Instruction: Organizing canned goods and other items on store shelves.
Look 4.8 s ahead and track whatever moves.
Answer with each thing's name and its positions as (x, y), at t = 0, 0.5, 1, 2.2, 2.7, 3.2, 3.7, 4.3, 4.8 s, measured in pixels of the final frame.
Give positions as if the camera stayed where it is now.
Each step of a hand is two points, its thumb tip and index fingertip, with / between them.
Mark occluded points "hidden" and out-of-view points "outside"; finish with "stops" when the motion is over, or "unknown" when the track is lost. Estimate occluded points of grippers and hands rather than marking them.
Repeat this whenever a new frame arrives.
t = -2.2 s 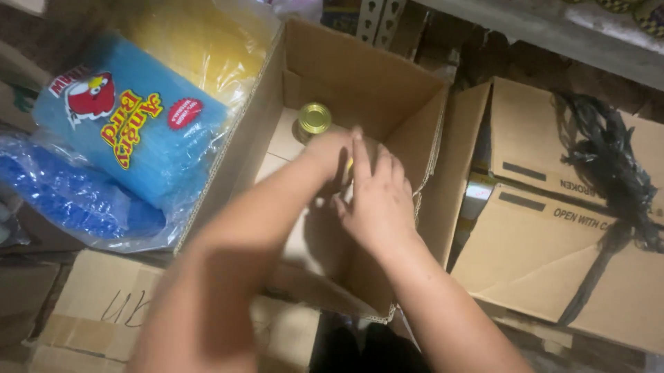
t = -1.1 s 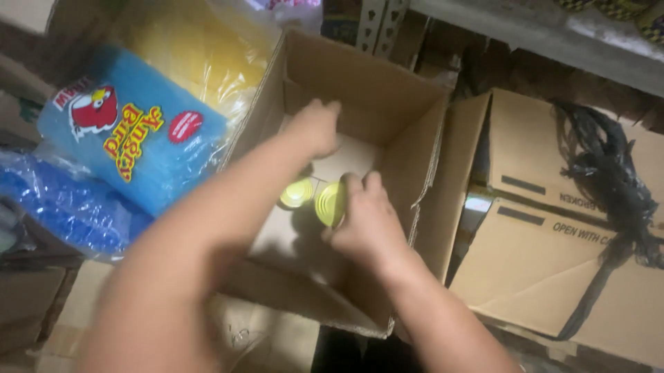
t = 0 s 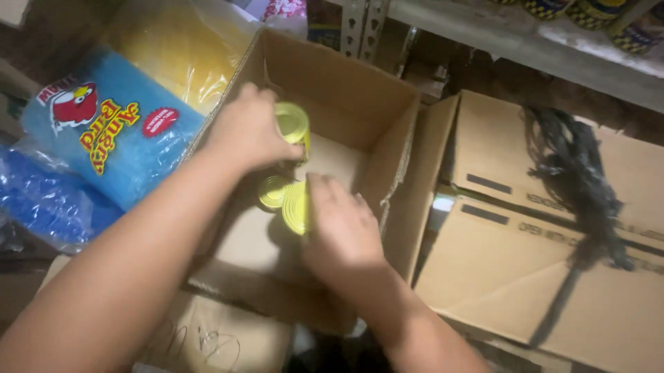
yellow and blue checkered can: (301, 208) (638, 166) outside outside outside stops
yellow and blue checkered can: (289, 128) (432, 97) outside (638, 99) (626, 93) outside outside outside outside
left hand: (298, 155)/(270, 106) (418, 82)/(390, 35) outside (658, 78)/(629, 75) (638, 70)/(623, 71) (605, 68)/(588, 69) (615, 64)/(598, 66) (617, 66)/(600, 65) (636, 53)/(622, 57)
right hand: (318, 227)/(314, 181) outside outside outside outside outside outside outside outside

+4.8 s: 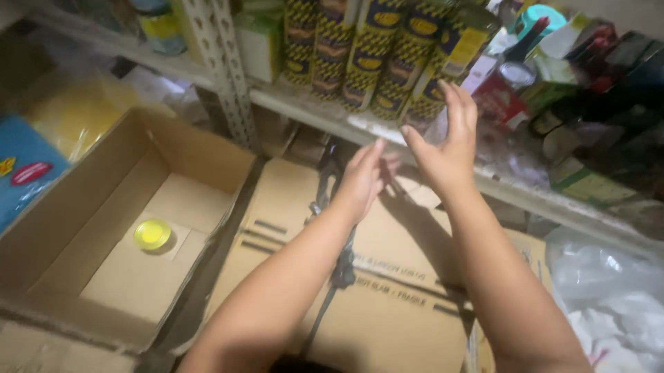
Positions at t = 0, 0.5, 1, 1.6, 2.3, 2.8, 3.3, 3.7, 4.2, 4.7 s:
yellow and blue checkered can: (154, 235) (154, 235) (158, 233) (158, 228) (159, 216) (375, 166) (437, 142) (444, 131) (435, 106) (448, 102)
left hand: (379, 144)/(387, 145) (216, 168)/(216, 152) (126, 251)/(166, 215) (141, 245)/(163, 233) (126, 248)/(178, 163) (334, 200)/(327, 157) (404, 173)/(396, 136) (422, 164)/(394, 117) (424, 164)/(391, 114) (416, 165)/(399, 111)
right hand: (408, 129)/(449, 80) (240, 227)/(234, 182) (177, 269)/(178, 250) (176, 274)/(172, 251) (138, 250)/(180, 164) (368, 178)/(394, 146) (426, 152)/(452, 127) (430, 139)/(456, 116) (435, 109)/(453, 95) (444, 135)/(461, 116)

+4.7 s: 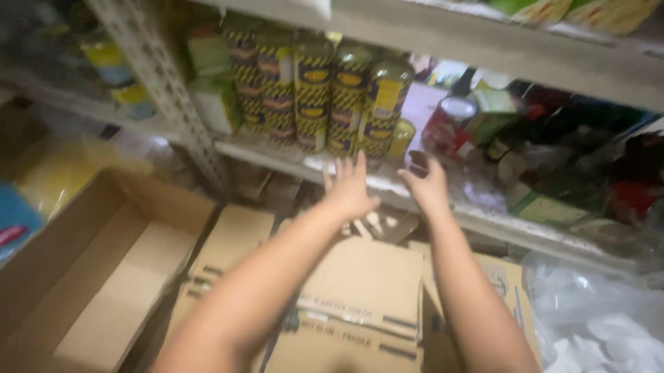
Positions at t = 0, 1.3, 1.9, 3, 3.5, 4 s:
black plastic twine: hidden (262, 305) (268, 327) (270, 338) (275, 359) (271, 345)
cardboard box with printed fragile warning: (342, 306) (342, 306) (315, 308) (264, 340) stops
left hand: (376, 204)/(353, 152) (242, 349)/(246, 319) (254, 360)/(250, 315) (216, 319)/(232, 332) outside (225, 354)/(239, 340)
right hand: (401, 172)/(416, 151) (270, 322)/(278, 312) (267, 343)/(278, 331) (285, 362)/(292, 355) (287, 363)/(299, 343) (274, 360)/(282, 345)

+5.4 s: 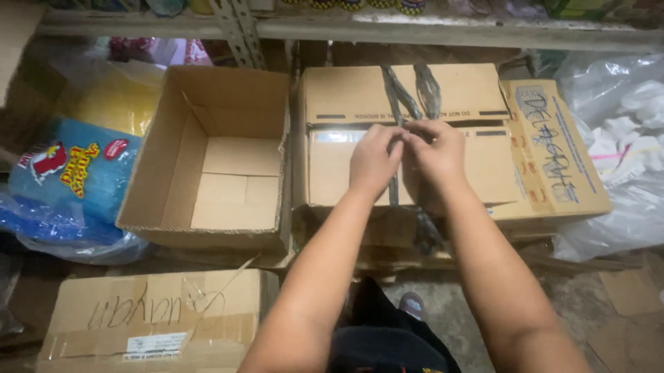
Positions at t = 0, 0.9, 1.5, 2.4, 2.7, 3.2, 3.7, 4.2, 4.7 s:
black plastic twine: (404, 130) (397, 132) (399, 126) (499, 166) (518, 192) (534, 151) outside hidden hidden
cardboard box with printed fragile warning: (407, 130) (407, 130) (407, 130) (407, 130) (407, 130) (407, 130) (407, 130) (422, 129) (414, 159)
left hand: (401, 144)/(402, 135) (391, 128)/(392, 134) (398, 153)/(432, 172) (413, 279)/(420, 261) (460, 175)/(465, 168) (464, 91)/(465, 87) (317, 20)/outside (334, 144)/(344, 133) (352, 264)/(355, 257)
right hand: (406, 137)/(408, 126) (563, 91)/(564, 81) (420, 95)/(412, 106) (533, 222)/(545, 204) (587, 294)/(604, 289) (533, 268)/(567, 251) (527, 163)/(553, 143) (590, 135)/(568, 128) (494, 246)/(483, 227)

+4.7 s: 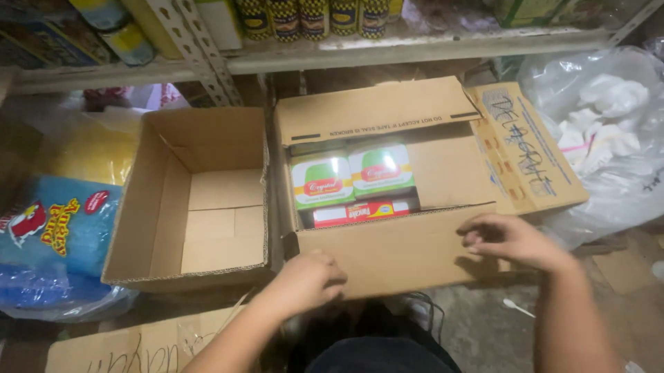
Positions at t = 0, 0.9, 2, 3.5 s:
cardboard box with printed fragile warning: (386, 176) (384, 163) (378, 147) (380, 143)
left hand: (338, 290)/(340, 281) (362, 241)/(360, 216) stops
right hand: (475, 252)/(462, 234) (429, 198)/(435, 188) (377, 101)/(373, 45) (353, 123)/(359, 88)

